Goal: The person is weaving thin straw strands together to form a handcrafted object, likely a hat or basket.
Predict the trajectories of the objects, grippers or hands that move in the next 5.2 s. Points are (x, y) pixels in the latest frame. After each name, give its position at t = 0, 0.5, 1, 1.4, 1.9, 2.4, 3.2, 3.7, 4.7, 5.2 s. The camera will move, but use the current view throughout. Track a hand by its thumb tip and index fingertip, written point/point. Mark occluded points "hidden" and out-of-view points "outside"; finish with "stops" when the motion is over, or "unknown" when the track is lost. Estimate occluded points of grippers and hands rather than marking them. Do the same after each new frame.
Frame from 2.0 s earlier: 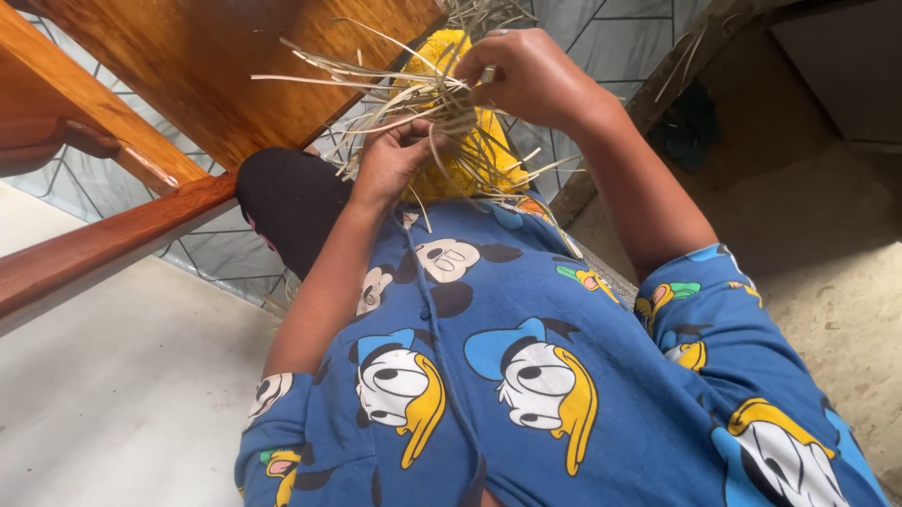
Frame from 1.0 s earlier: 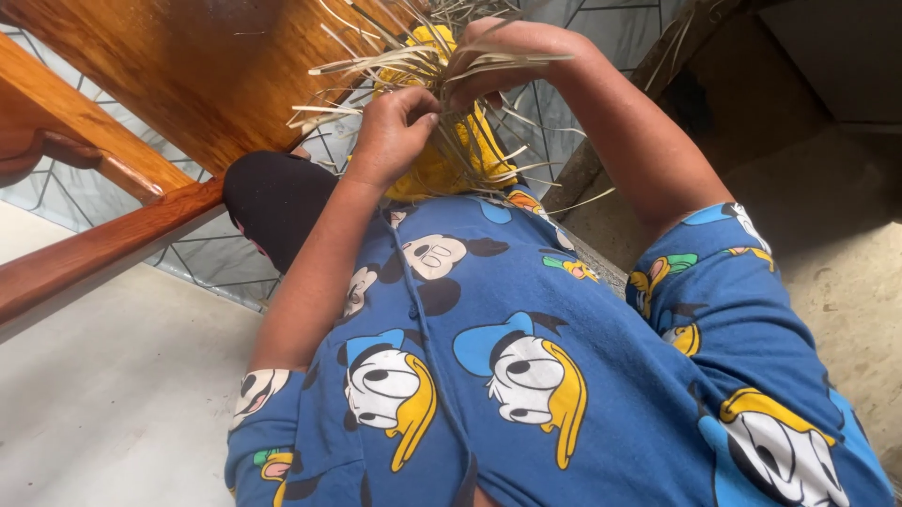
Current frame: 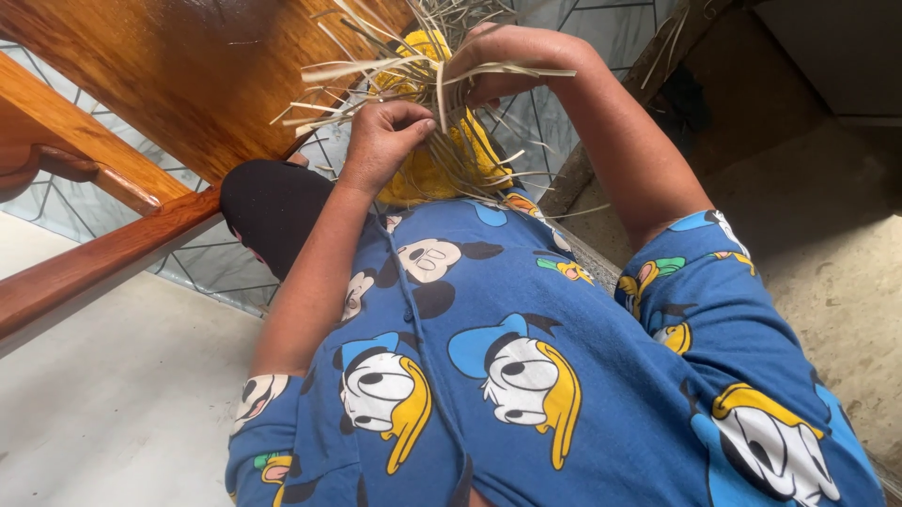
right hand: (480, 101)/(449, 110) (450, 115)/(438, 109) (444, 111)/(439, 97) (459, 138)/(461, 148) (468, 124)/(470, 119) (450, 137)/(453, 135) (447, 131)/(460, 133) (444, 104)/(447, 108) (451, 138)/(452, 138) (451, 140)/(457, 135)

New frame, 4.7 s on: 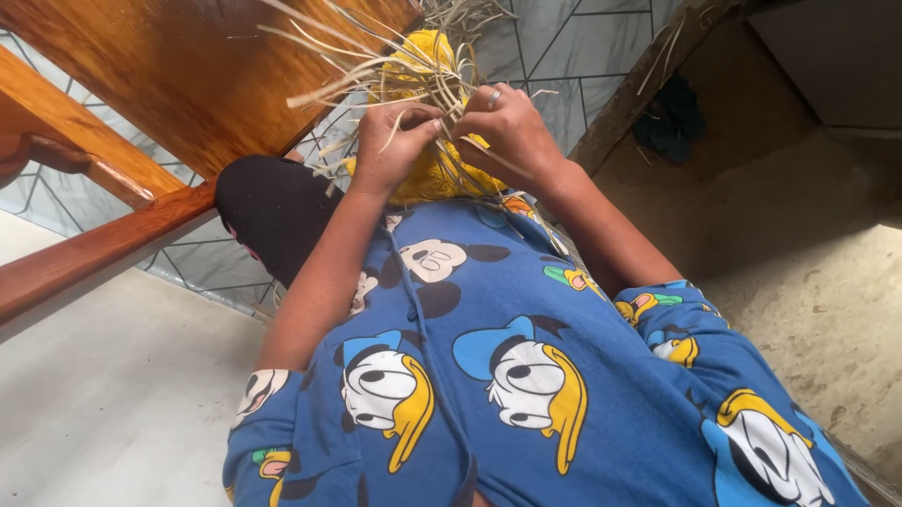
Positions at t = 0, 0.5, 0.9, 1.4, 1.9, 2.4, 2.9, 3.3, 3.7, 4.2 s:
left hand: (441, 124)/(443, 115) (438, 126)/(442, 127) (448, 134)/(450, 137) (441, 135)/(433, 149) (448, 125)/(448, 132) (446, 130)/(444, 119) (448, 129)/(452, 121) (445, 135)/(453, 124) (455, 140)/(461, 129) (460, 132)/(461, 124)
right hand: (453, 140)/(454, 140) (453, 142)/(458, 138) (445, 123)/(448, 122) (436, 123)/(444, 123) (461, 138)/(462, 141) (456, 125)/(456, 112) (463, 135)/(452, 143) (458, 151)/(456, 146) (454, 126)/(449, 123) (446, 116)/(468, 119)

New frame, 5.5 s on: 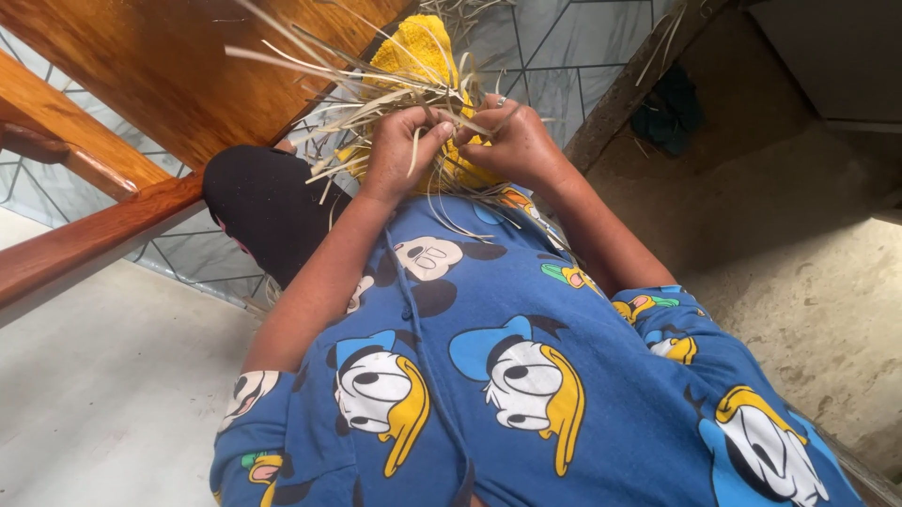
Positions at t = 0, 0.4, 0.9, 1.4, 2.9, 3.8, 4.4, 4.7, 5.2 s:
woven straw piece with loose strands: (445, 104) (445, 105) (449, 102) (440, 104) (438, 105) (427, 108) (420, 104) stops
left hand: (449, 127)/(455, 128) (462, 129)/(462, 125) (457, 133)/(454, 136) (453, 132)/(448, 142) (459, 120)/(444, 131) (440, 122)/(435, 94) (423, 74)/(439, 97) (398, 122)/(389, 77) (438, 132)/(435, 129)
right hand: (466, 146)/(468, 148) (461, 120)/(462, 126) (478, 97)/(480, 99) (451, 104)/(452, 95) (460, 134)/(464, 111) (370, 237)/(373, 235) (454, 115)/(428, 87) (444, 123)/(425, 74) (454, 117)/(445, 119)

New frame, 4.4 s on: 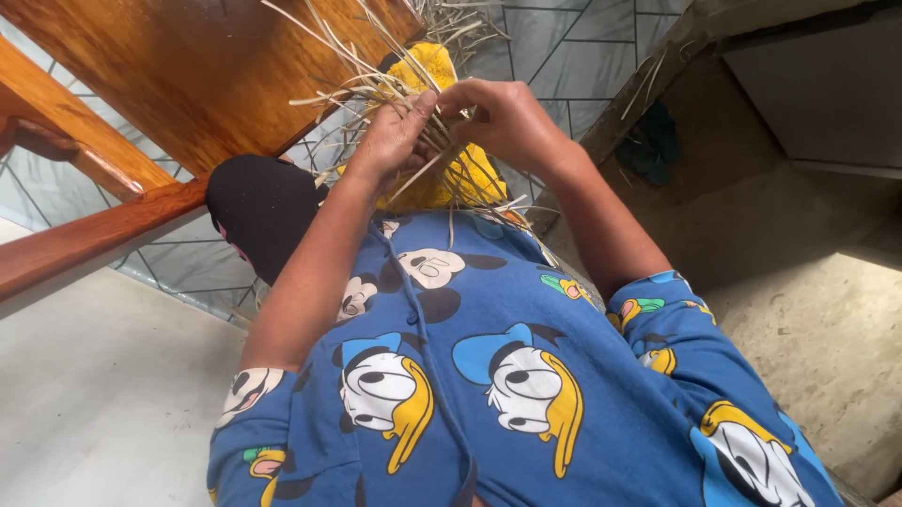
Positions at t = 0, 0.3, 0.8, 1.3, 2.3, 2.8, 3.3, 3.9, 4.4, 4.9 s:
woven straw piece with loose strands: (430, 120) (428, 117) (428, 114) (436, 114) (452, 118) (447, 117) (453, 120) (456, 124) (455, 129) (436, 119)
left hand: (435, 93)/(447, 115) (410, 135)/(404, 93) (445, 147)/(441, 145) (428, 148)/(430, 145) (448, 147)/(448, 143) (459, 153)/(458, 143) (452, 151)/(455, 147) (451, 147)/(455, 137) (431, 139)/(446, 148) (437, 135)/(434, 135)
right hand: (461, 132)/(439, 105) (451, 139)/(435, 92) (461, 134)/(452, 135) (463, 129)/(449, 132) (476, 126)/(479, 121) (452, 140)/(450, 136) (461, 167)/(463, 174) (472, 153)/(475, 173) (459, 171)/(474, 179) (450, 152)/(459, 153)

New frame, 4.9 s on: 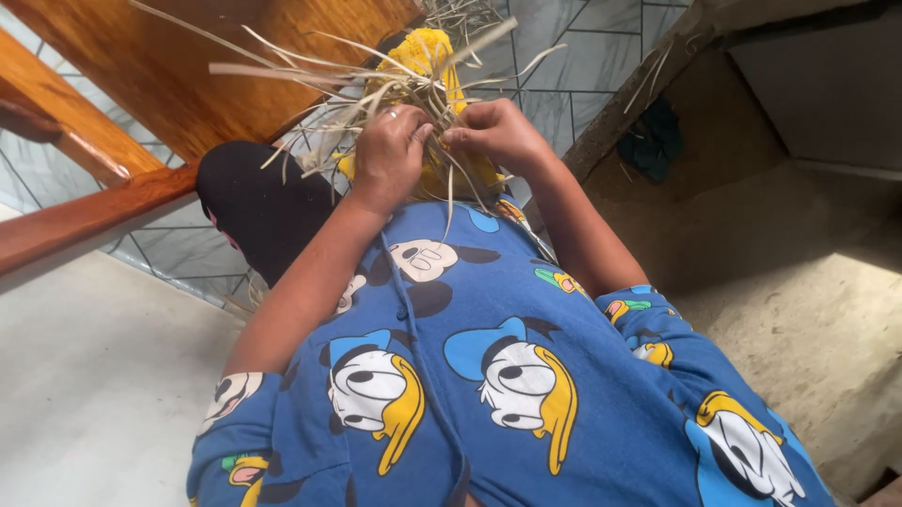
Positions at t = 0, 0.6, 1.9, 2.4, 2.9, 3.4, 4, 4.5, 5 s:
left hand: (430, 125)/(428, 125) (422, 128)/(421, 128) (435, 129)/(445, 120) (427, 124)/(434, 122) (432, 135)/(441, 122) (434, 130)/(439, 124) (436, 136)/(442, 129) (452, 137)/(450, 138) (435, 140)/(439, 141)
right hand: (444, 143)/(453, 144) (435, 138)/(445, 138) (455, 158)/(455, 152) (446, 127)/(448, 132) (433, 129)/(438, 117) (443, 140)/(450, 145) (448, 140)/(450, 134) (430, 130)/(430, 109) (455, 157)/(460, 155)

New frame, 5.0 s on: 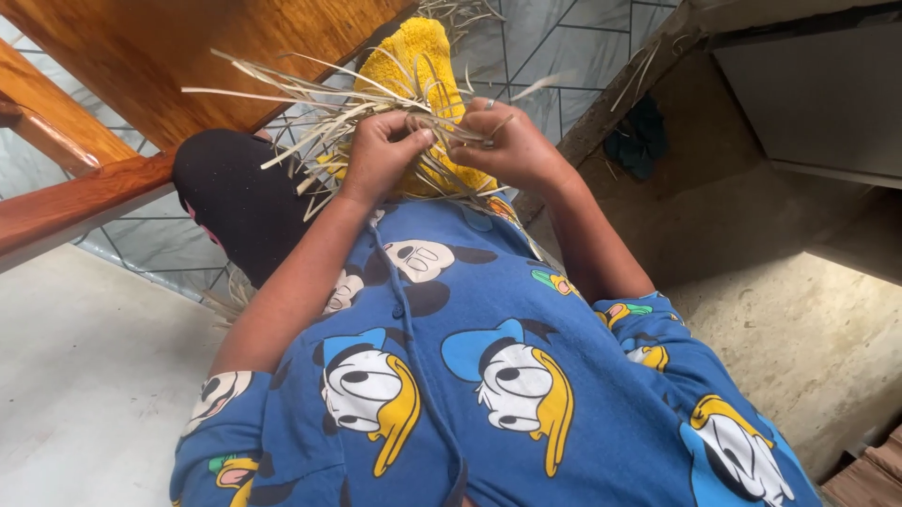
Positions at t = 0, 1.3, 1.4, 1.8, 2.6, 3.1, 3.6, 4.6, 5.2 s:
left hand: (430, 135)/(434, 136) (441, 138)/(425, 149) (436, 138)/(423, 149) (439, 137)/(429, 149) (411, 147)/(414, 125) (415, 150)/(418, 139) (413, 150)/(415, 147) (416, 153)/(419, 144) (427, 137)/(420, 137)
right hand: (451, 153)/(455, 152) (449, 140)/(451, 139) (459, 138)/(455, 125) (457, 133)/(456, 124) (438, 124)/(437, 122) (438, 115)/(435, 110) (443, 129)/(434, 131) (434, 138)/(432, 144) (453, 131)/(421, 88)

